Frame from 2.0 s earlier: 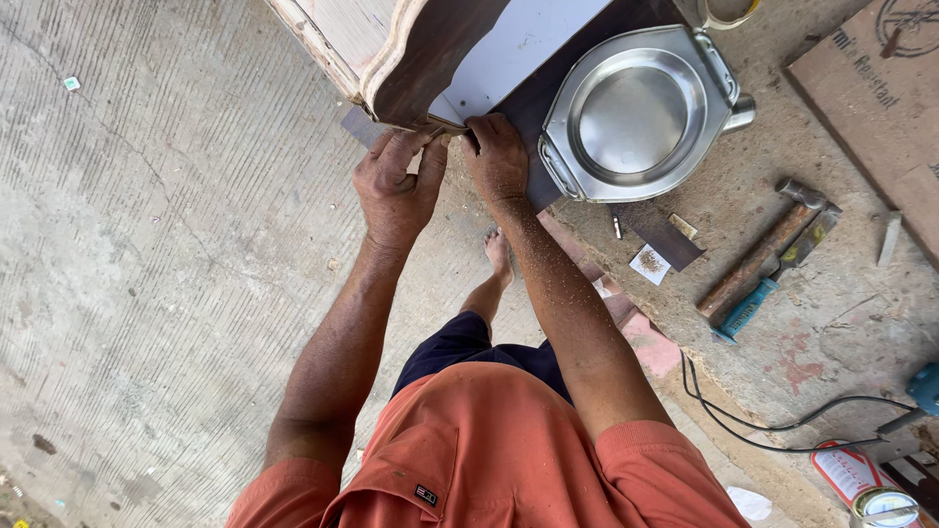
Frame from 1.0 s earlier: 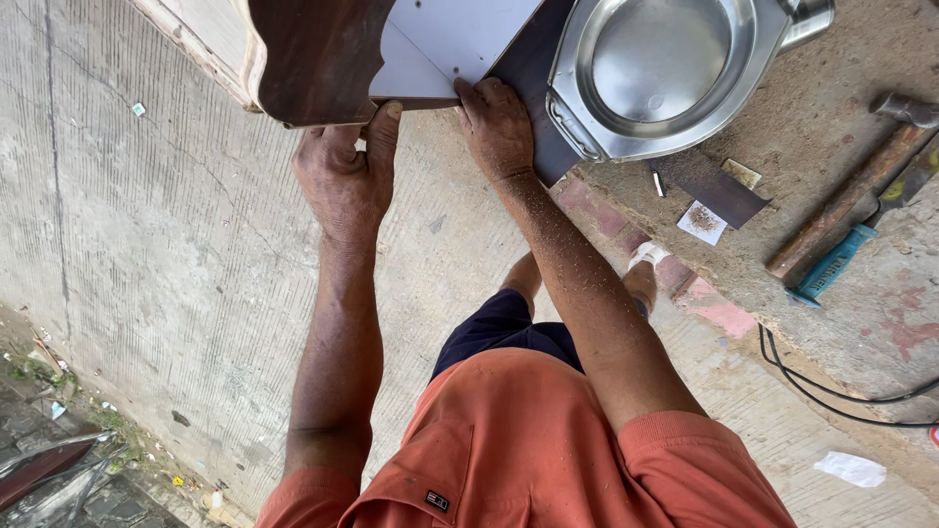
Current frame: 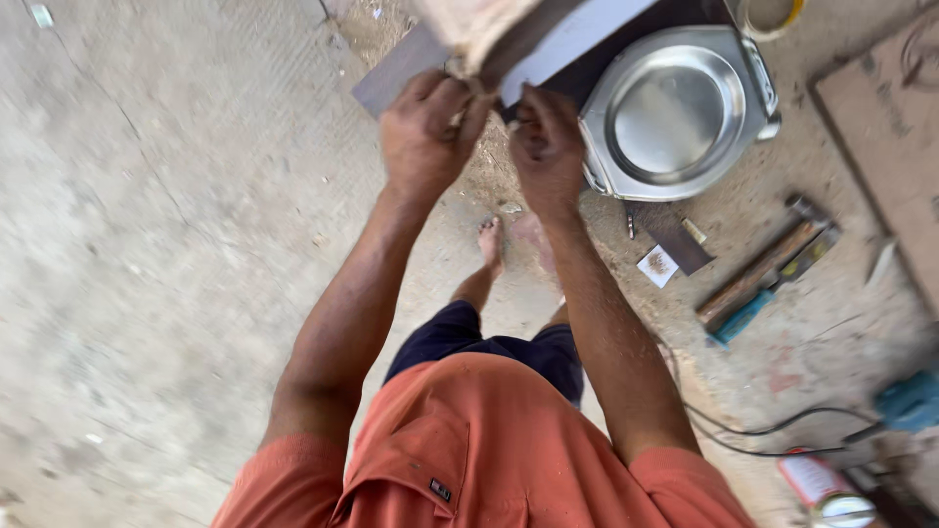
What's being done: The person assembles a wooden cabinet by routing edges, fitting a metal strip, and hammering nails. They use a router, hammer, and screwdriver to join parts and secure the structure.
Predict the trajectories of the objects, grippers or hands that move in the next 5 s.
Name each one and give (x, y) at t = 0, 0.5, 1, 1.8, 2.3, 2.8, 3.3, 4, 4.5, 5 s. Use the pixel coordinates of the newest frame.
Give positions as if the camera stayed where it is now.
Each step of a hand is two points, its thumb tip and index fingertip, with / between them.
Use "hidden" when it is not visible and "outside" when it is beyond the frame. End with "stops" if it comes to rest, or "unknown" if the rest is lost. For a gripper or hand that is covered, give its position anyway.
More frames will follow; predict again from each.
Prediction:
thin brown edging strip: (502, 111) hidden hidden hidden (598, 313) (677, 379) (794, 403) (902, 379) (808, 419) (729, 452)
chisel with teal handle: (773, 282) (773, 282) (773, 282) (773, 282) (773, 282) (773, 282) (773, 282) (773, 282) (758, 306) (659, 346)
left hand: (487, 95)/(470, 102) (532, 87)/(512, 88) (543, 83)/(527, 81) (536, 94)/(516, 90) (552, 273)/(549, 260) (619, 349)/(622, 331) (739, 341)/(741, 315) (782, 329)/(820, 311) (769, 333)/(774, 292) (655, 388)/(650, 351)
right hand: (507, 110)/(516, 66) (508, 67)/(523, 40) (526, 65)/(538, 44) (525, 77)/(535, 62) (636, 282)/(646, 266) (727, 346)/(751, 333) (792, 385)/(812, 377) (914, 286)/outside (803, 357)/(814, 350) (720, 378)/(729, 378)

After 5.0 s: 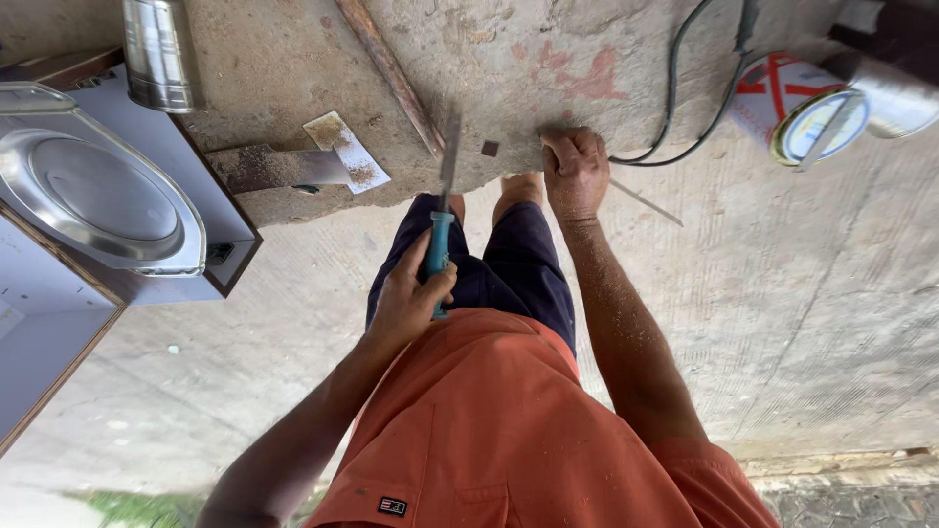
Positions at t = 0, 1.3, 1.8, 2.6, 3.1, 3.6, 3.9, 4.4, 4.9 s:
thin brown edging strip: (624, 191) (610, 148) stops
chisel with teal handle: (443, 210) (467, 216) (453, 219) (469, 226) (468, 226) (480, 198) (457, 214) (438, 232) (442, 227)
left hand: (452, 271)/(440, 226) (443, 292)/(440, 246) (427, 294)/(419, 254) (431, 289)/(439, 257) (436, 287)/(443, 254) (443, 254)/(450, 231) (419, 265)/(430, 237) (396, 279)/(411, 251) (398, 278)/(413, 249)
right hand: (543, 135)/(543, 130) (525, 138)/(528, 125) (523, 141)/(526, 128) stops

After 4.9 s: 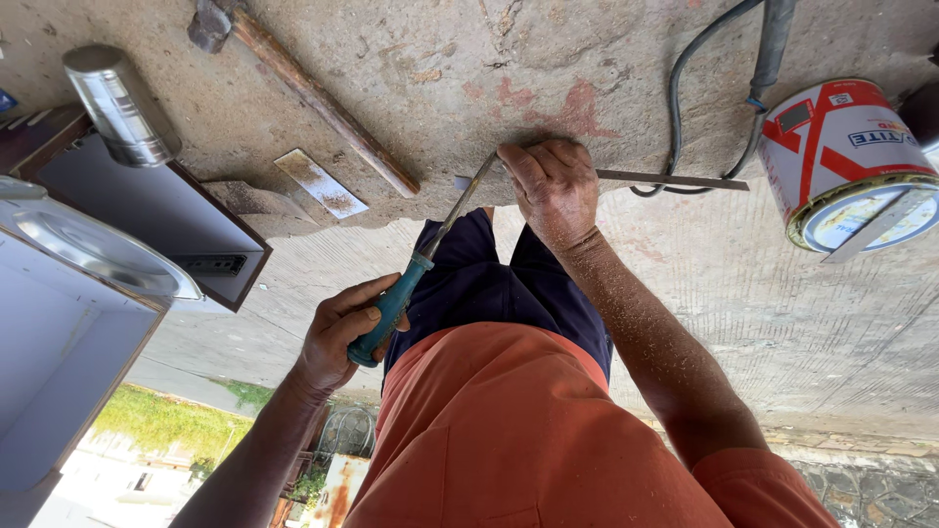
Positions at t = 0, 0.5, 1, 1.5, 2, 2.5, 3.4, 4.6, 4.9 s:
thin brown edging strip: (609, 175) (610, 171) (614, 167) (535, 199) (363, 318) (259, 355) (229, 327) outside (247, 175)
chisel with teal handle: (424, 255) (429, 254) (437, 227) (392, 111) (371, 88) stops
left hand: (374, 313)/(395, 278) (374, 316)/(400, 280) (377, 272)/(403, 242) (411, 195)/(385, 132) (378, 329)/(336, 286) (313, 332)/(305, 327) (256, 333)/(246, 312) (101, 407)/(27, 406) outside
right hand: (510, 162)/(503, 149) (510, 162)/(502, 156) (513, 156)/(509, 146) (522, 185)/(518, 147) (298, 278)/(264, 254) (206, 402)/(203, 388) (147, 341)/(166, 294) outside (165, 159)/(185, 157)

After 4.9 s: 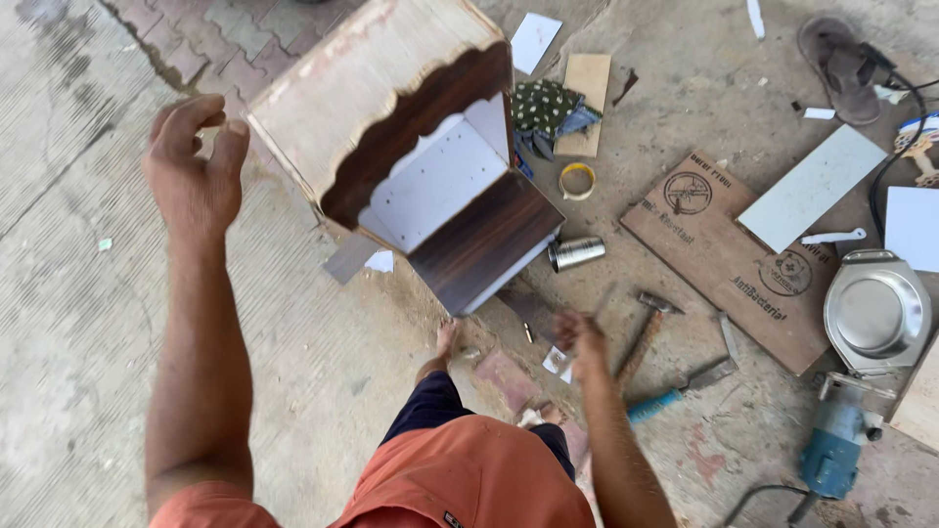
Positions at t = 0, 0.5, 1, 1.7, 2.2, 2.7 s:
wooden cabinet with scalloped front: (418, 169) (437, 176) (420, 184) (495, 215) (493, 226) (485, 228)
thin brown edging strip: (584, 334) (525, 291) (519, 296) (654, 342) (603, 298) (582, 296)
left hand: (244, 136)/(228, 114) (295, 103)/(305, 103) (284, 96)/(291, 97) (368, 141)/(381, 150) (407, 182)/(417, 191) (413, 193)/(424, 200)
right hand: (580, 297)/(567, 298) (548, 257)/(534, 254) (545, 266)/(547, 276) (665, 314)/(678, 322) (608, 271)/(632, 280) (588, 265)/(597, 274)

